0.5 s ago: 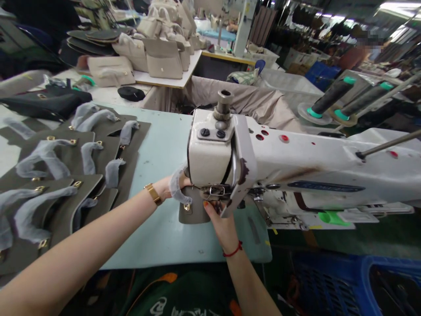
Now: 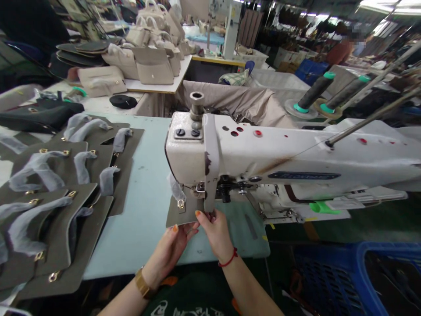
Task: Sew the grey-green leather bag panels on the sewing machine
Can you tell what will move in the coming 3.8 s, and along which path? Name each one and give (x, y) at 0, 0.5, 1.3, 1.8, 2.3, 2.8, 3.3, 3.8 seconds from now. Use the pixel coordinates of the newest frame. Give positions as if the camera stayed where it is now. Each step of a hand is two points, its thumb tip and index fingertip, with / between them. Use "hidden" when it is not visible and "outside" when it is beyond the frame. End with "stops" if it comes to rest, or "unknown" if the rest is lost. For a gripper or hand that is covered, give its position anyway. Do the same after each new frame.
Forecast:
grey-green leather panel with wrapped handle: (182, 197) (180, 198) (178, 195) (174, 190) (173, 183) (172, 182) (172, 192) (164, 195)
left hand: (178, 222)/(189, 211) (194, 213)/(189, 232) (194, 209)/(194, 222) (194, 200)/(197, 202) (194, 196)/(191, 202) (193, 193)/(196, 200) (179, 217)/(179, 206) (181, 205)/(188, 191)
right hand: (197, 211)/(199, 221) (205, 212)/(198, 226) (200, 209)/(198, 223) (199, 198)/(197, 208) (199, 205)/(194, 215) (198, 214)/(193, 225) (204, 203)/(196, 214) (195, 200)/(197, 214)

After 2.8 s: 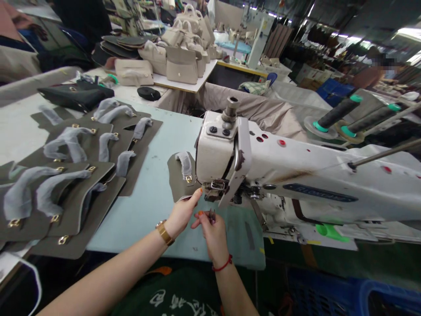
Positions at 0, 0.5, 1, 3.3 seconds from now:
grey-green leather panel with wrapped handle: (183, 176) (180, 185) (174, 186) (173, 184)
left hand: (201, 190)/(201, 197) (183, 210)/(184, 200) (187, 199)/(195, 187) (197, 178)/(191, 177)
right hand: (202, 211)/(195, 221) (210, 202)/(200, 211) (201, 197)/(200, 211) (205, 193)/(197, 199)

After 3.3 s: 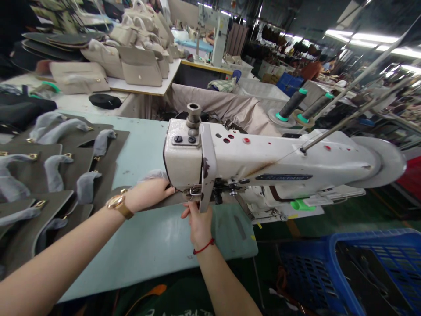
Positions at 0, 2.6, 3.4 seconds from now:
grey-green leather panel with wrapped handle: (153, 198) (156, 233) (186, 247)
pink thread snips: hidden (188, 211) (200, 211)
right hand: (190, 198)/(182, 207) (180, 205)/(182, 219) (190, 208)/(192, 219)

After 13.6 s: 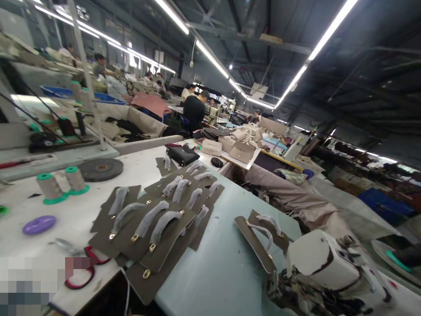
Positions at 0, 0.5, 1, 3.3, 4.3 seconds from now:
pink thread snips: hidden (144, 298) (141, 302) outside outside
round purple case: (39, 225) (39, 225) (39, 225) (193, 298) outside

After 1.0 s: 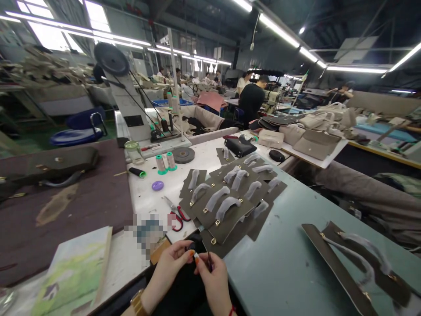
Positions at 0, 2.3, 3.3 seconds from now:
pink thread snips: (210, 262) outside outside
round purple case: (158, 185) (254, 286) outside
left hand: (193, 251)/(193, 244) (263, 290)/(257, 267) outside
right hand: (196, 255)/(195, 259) outside/(290, 302) outside

